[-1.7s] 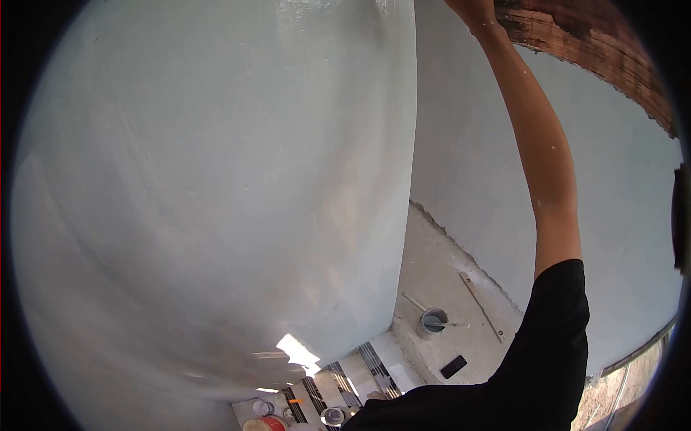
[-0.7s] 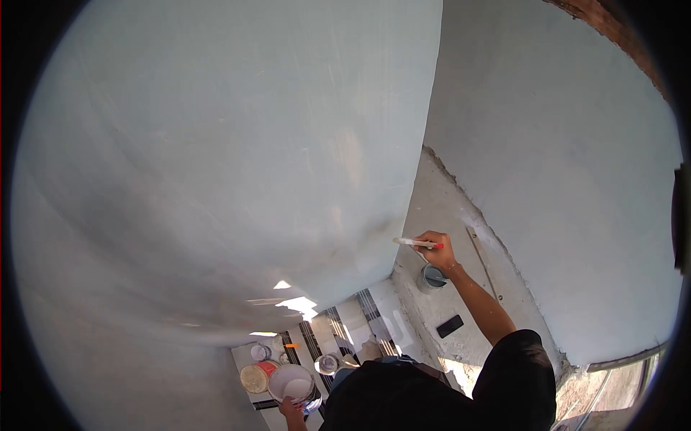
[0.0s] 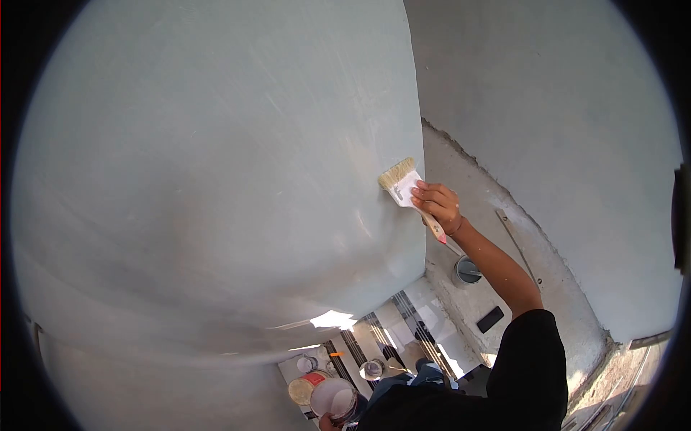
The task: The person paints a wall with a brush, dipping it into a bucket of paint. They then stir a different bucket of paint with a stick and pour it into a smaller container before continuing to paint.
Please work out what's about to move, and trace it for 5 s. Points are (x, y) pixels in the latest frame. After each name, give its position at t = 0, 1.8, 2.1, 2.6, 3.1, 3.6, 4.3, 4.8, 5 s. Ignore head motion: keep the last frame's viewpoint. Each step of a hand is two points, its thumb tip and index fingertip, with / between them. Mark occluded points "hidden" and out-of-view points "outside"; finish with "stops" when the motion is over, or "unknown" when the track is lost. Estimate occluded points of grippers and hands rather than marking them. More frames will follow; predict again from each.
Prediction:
wide paintbrush with red-tipped handle: (412, 196) (436, 234) (434, 90) (413, 223) (426, 261) (394, 174) (433, 287) (447, 325) (445, 329)
blue paint bucket with pinkish-white interior: (334, 400) (332, 397) (334, 399) (339, 405) (337, 403) (345, 407) (337, 406) (366, 352) (394, 341)
left hand: (339, 416)/(333, 410) (341, 412)/(338, 411) (348, 414)/(335, 408) (349, 408)/(337, 403) (342, 415)/(340, 413) (352, 418)/(348, 419) (331, 416)/(333, 414) (357, 366)/(350, 363) (383, 351)/(376, 347)
right hand: (416, 205)/(416, 201) (442, 241)/(439, 233) (434, 90)/(442, 81) (418, 231)/(416, 226) (428, 264)/(427, 258) (400, 182)/(403, 178) (434, 291)/(436, 285) (449, 322)/(448, 326) (448, 329)/(446, 330)

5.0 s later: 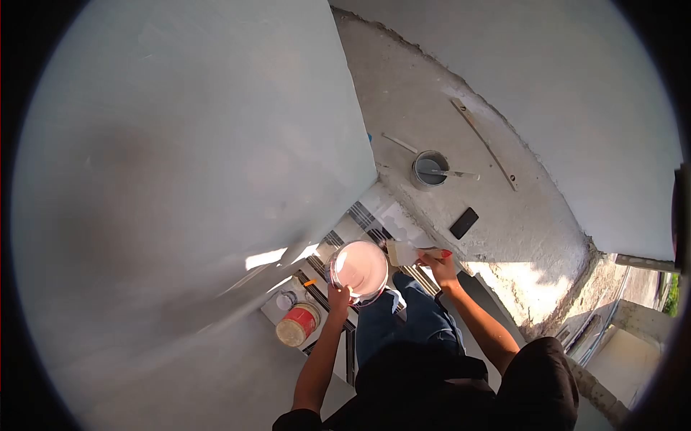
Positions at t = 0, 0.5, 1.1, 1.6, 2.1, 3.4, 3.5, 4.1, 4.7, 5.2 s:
wide paintbrush with red-tipped handle: (417, 254) (407, 242) (412, 227) (412, 227) (412, 227) (412, 227) (412, 227) (412, 227) (412, 227) hidden
blue paint bucket with pinkish-white interior: (360, 270) (399, 247) (408, 234) (409, 226) stops
stained bucket of gray paint: (430, 170) (430, 170) (430, 170) (429, 168) (422, 167) (336, 268) (322, 280) (308, 306) (311, 303) (300, 296)
long flat stirring stick: (453, 173) (453, 173) (453, 173) (453, 175) (444, 176) (366, 260) (353, 263) (334, 272) (325, 269) (306, 266)
left hand: (350, 287)/(341, 283) (390, 253)/(384, 251) (398, 245)/(393, 244) (372, 274)/(368, 273) (390, 229)/(389, 227) (322, 276)/(316, 275) (307, 290)/(307, 288) (304, 316)/(314, 319) (312, 313)/(317, 319) (301, 303)/(305, 310)
right hand: (421, 254)/(418, 255) (408, 243)/(409, 238) (418, 214)/(421, 214) (446, 166)/(447, 173) (436, 170)/(440, 174) (355, 255)/(364, 253) (339, 269)/(349, 265) (322, 278)/(328, 275) (317, 278)/(320, 274) (300, 273)/(303, 269)

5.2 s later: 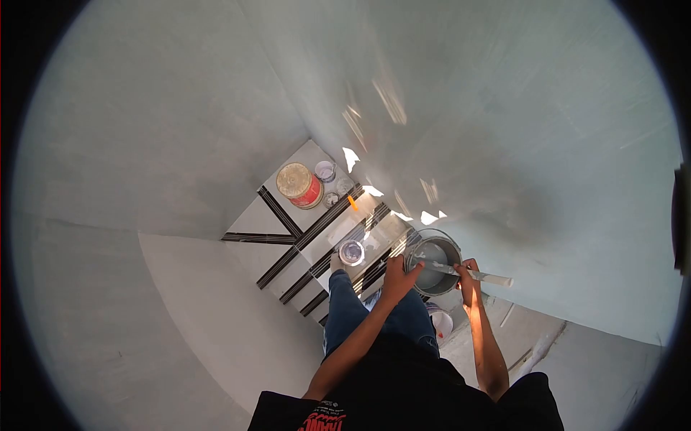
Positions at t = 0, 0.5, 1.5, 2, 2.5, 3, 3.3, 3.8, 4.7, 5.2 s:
stained bucket of gray paint: (433, 266) (415, 260) (352, 248) (351, 251) (352, 253) (354, 252) stops
long flat stirring stick: (463, 272) (442, 266) (369, 253) (367, 253) (368, 253) stops
left hand: (423, 266)/(407, 265) (396, 251)/(385, 261) (341, 241)/(339, 246) (341, 247)/(337, 253) (342, 250)/(339, 257) (343, 248)/(340, 256) (345, 247)/(341, 255) stops
right hand: (458, 266)/(462, 270) (438, 259)/(441, 264) (364, 248)/(366, 249) (364, 247)/(363, 251) stops

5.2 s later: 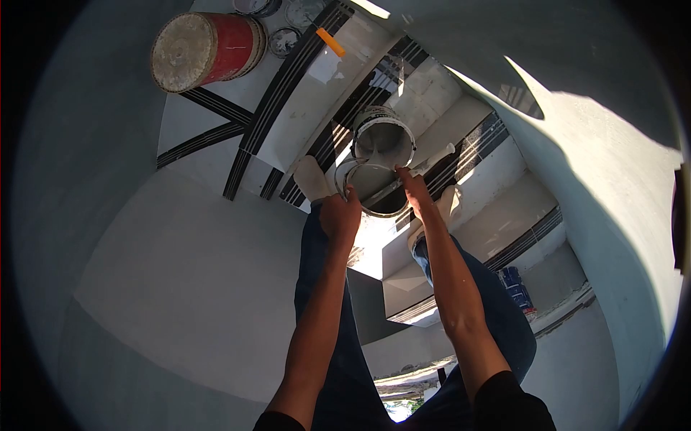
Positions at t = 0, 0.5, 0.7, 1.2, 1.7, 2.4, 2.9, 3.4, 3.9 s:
stained bucket of gray paint: (376, 189) (376, 188) (376, 189) (376, 188) (376, 187) (375, 186) (373, 186) (362, 204) (340, 222)
long flat stirring stick: (408, 177) (409, 175) (410, 175) (409, 174) (409, 173) (409, 172) (410, 173) (398, 204) (401, 254)
left hand: (350, 185)/(346, 205) (350, 184)/(345, 203) (350, 184)/(346, 204) (349, 185)/(344, 204) (351, 183)/(342, 201) (349, 182)/(344, 202) (347, 182)/(341, 201) (339, 208)/(332, 211) (312, 231)/(302, 218)
right hand: (399, 166)/(394, 172) (399, 165)/(395, 173) (398, 165)/(395, 173) (398, 164)/(394, 174) (396, 166)/(394, 174) (395, 165)/(397, 176) (398, 162)/(395, 171) (393, 189)/(388, 194) (371, 234)/(384, 206)

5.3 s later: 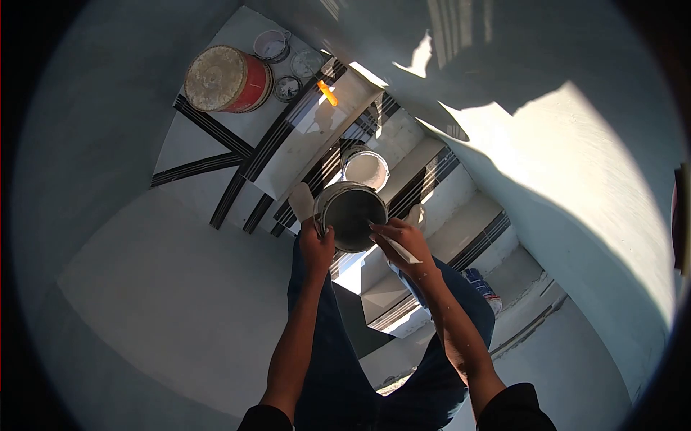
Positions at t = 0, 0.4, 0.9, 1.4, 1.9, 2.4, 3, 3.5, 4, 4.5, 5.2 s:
stained bucket of gray paint: (351, 217) (349, 218) (340, 220) (324, 209) (314, 207) (275, 203) (262, 204) (340, 199) (332, 213) (295, 329) outside
long flat stirring stick: (392, 242) (407, 243) (417, 245) (410, 198) (399, 175) (384, 155) stops
left hand: (330, 225)/(323, 218) (328, 229)/(320, 221) (320, 232)/(312, 225) (307, 221)/(300, 214) (299, 220)/(292, 215) (262, 218)/(259, 216) (249, 220)/(248, 217) (320, 210)/(314, 202) (311, 229)/(303, 215) (244, 356)/(233, 330) unknown
right hand: (375, 238)/(373, 229) (390, 235)/(390, 232) (404, 237)/(403, 232) (421, 188)/(415, 193) (388, 172)/(392, 172) (376, 163)/(379, 155) (384, 172)/(394, 157) (411, 167)/(414, 162) (414, 181)/(413, 177) (377, 242)/(352, 243) unknown

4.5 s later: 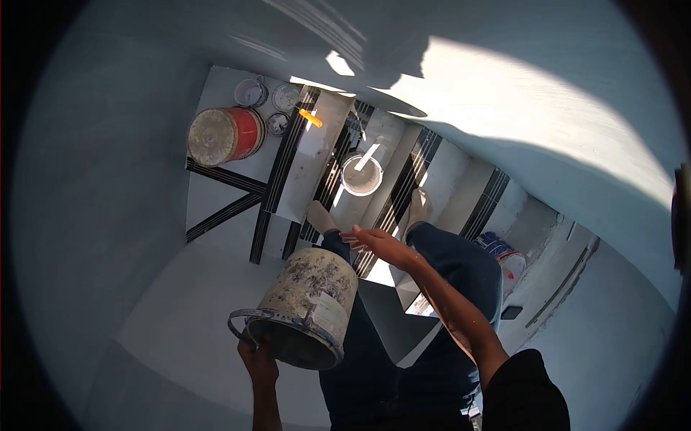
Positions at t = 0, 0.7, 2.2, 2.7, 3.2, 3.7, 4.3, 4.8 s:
stained bucket of gray paint: (306, 309) outside hidden hidden hidden hidden hidden (339, 296)
left hand: (268, 335)/(260, 317) outside unknown
right hand: (355, 227)/(344, 235) outside unknown

